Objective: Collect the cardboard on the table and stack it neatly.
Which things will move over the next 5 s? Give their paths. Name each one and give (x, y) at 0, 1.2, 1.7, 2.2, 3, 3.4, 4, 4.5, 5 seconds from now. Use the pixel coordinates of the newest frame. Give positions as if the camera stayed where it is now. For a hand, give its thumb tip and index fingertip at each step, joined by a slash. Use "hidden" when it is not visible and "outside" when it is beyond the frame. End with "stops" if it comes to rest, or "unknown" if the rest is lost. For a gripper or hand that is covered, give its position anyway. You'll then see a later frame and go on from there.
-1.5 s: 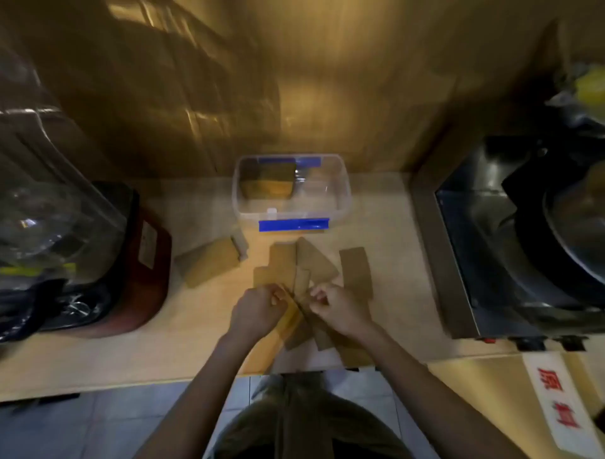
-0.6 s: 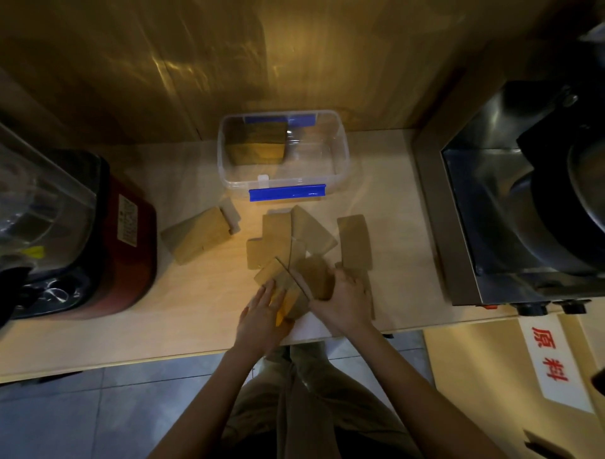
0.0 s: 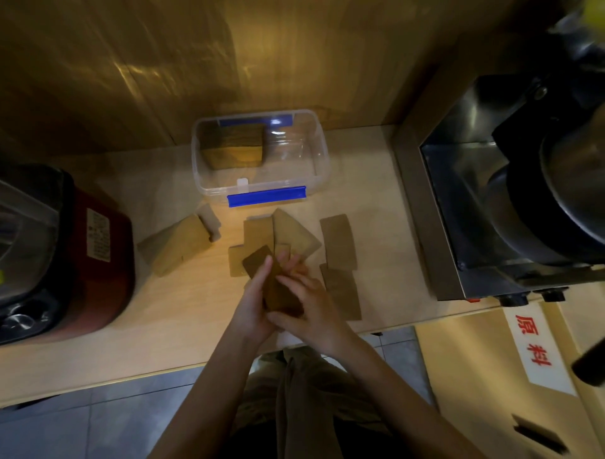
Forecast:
bunch of brown cardboard sleeves: (272, 282) (274, 303) (270, 313) (262, 308) (219, 322) (217, 319) (218, 315) (218, 308) (220, 306)
brown cardboard sleeve: (338, 242) (339, 277) (339, 282) (284, 279) hidden hidden hidden hidden hidden
brown cardboard sleeve: (342, 292) (334, 317) (330, 322) hidden hidden hidden hidden hidden hidden
brown cardboard sleeve: hidden (298, 307) (298, 307) (287, 302) (272, 295) (273, 305) (269, 298) (255, 254) (255, 254)
left hand: (274, 256)/(296, 251) (285, 275)/(298, 284) (287, 287)/(295, 294) (264, 274)/(289, 273) (216, 291)/(232, 293) (212, 290)/(233, 292) (214, 287)/(233, 288) (212, 279)/(232, 282) (214, 278)/(234, 281)
right hand: (267, 313)/(271, 273) (322, 298)/(347, 279) (328, 301)/(348, 282) (274, 307)/(292, 275) (268, 320)/(282, 276) (279, 310)/(279, 279) (267, 321)/(275, 284) (244, 260)/(261, 234) (241, 262)/(261, 237)

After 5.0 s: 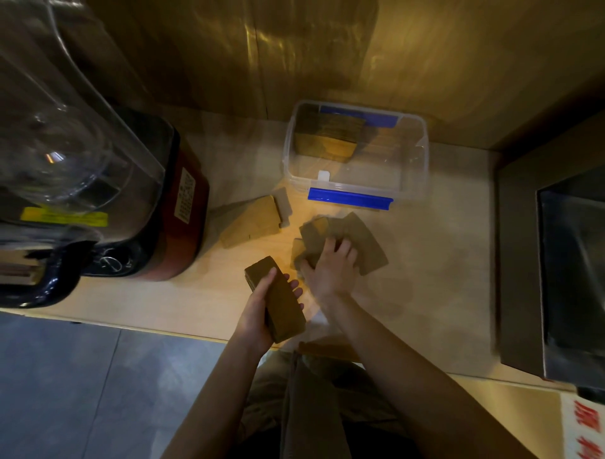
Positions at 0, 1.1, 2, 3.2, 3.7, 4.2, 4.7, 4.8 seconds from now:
bunch of brown cardboard sleeves: (277, 299) (303, 297) (302, 312) (282, 310) (272, 316) (274, 314) (285, 304) (289, 300)
brown cardboard sleeve: (303, 257) (303, 257) (303, 257) (303, 257) (318, 260) (289, 270) hidden hidden
left hand: (279, 271)/(295, 278) (311, 283)/(329, 286) (307, 288)/(317, 289) (284, 284)/(299, 287) (268, 291)/(286, 290) (264, 284)/(292, 281) (287, 286)/(306, 287) (290, 283)/(309, 282)
right hand: (302, 258)/(328, 238) (300, 330)/(310, 286) (362, 268)/(371, 248) (306, 308)/(305, 291) (324, 278)/(320, 249) (289, 291)/(297, 263) (294, 314)/(303, 291) (319, 299)/(324, 285)

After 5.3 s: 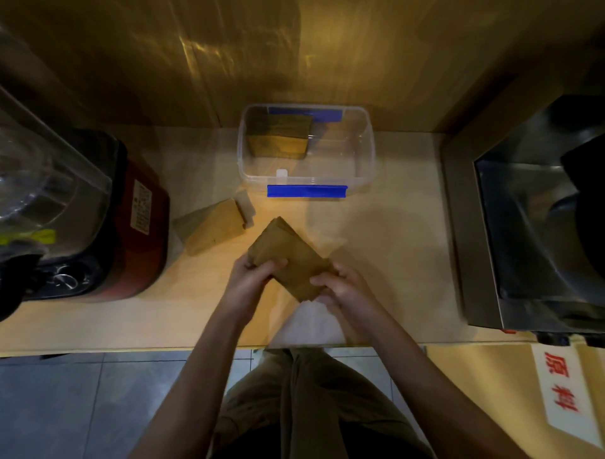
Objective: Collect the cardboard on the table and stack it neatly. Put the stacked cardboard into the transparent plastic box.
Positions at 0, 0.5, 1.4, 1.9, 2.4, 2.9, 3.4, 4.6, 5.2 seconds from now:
bunch of brown cardboard sleeves: (289, 258) (309, 258) (310, 252) (253, 238) (213, 224) (214, 225) (219, 230) (314, 259) (312, 257)
left hand: (286, 266)/(287, 244) (292, 274)/(285, 243) (287, 258)/(274, 238) (230, 244)/(232, 253) (194, 234)/(180, 236) (191, 231)/(171, 231) (214, 239)/(183, 238) (297, 278)/(281, 234) (300, 274)/(281, 240)
right hand: (310, 279)/(308, 266) (326, 268)/(327, 243) (337, 256)/(340, 237) (275, 225)/(282, 228) (228, 206)/(229, 208) (235, 200)/(236, 196) (234, 216)/(234, 211) (330, 278)/(340, 242) (328, 275)/(345, 238)

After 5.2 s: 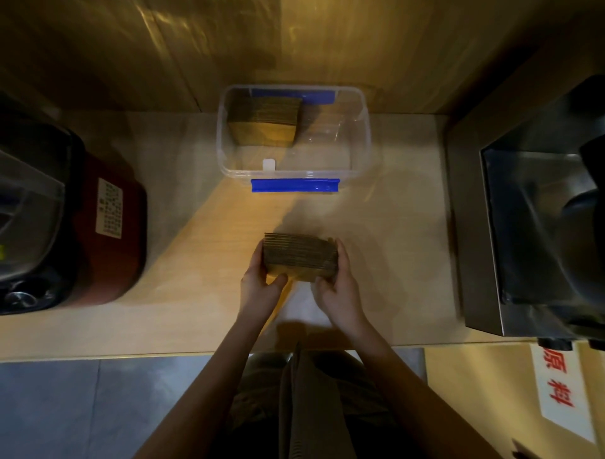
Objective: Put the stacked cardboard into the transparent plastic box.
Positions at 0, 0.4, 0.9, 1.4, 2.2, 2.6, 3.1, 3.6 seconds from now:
bunch of brown cardboard sleeves: (300, 257) (299, 264) (299, 266) (294, 205) (268, 134) (269, 139) stops
left hand: (286, 277)/(266, 239) (281, 280)/(262, 242) (273, 279)/(266, 249) (261, 218)/(257, 189) (243, 145)/(239, 119) (236, 157)/(233, 135) (245, 153)/(237, 116) (238, 149)/(235, 112)
right hand: (316, 277)/(335, 236) (322, 277)/(325, 252) (321, 278)/(323, 250) (320, 218)/(321, 193) (288, 144)/(290, 122) (286, 149)/(285, 133) (296, 119)/(288, 127) (300, 115)/(287, 126)

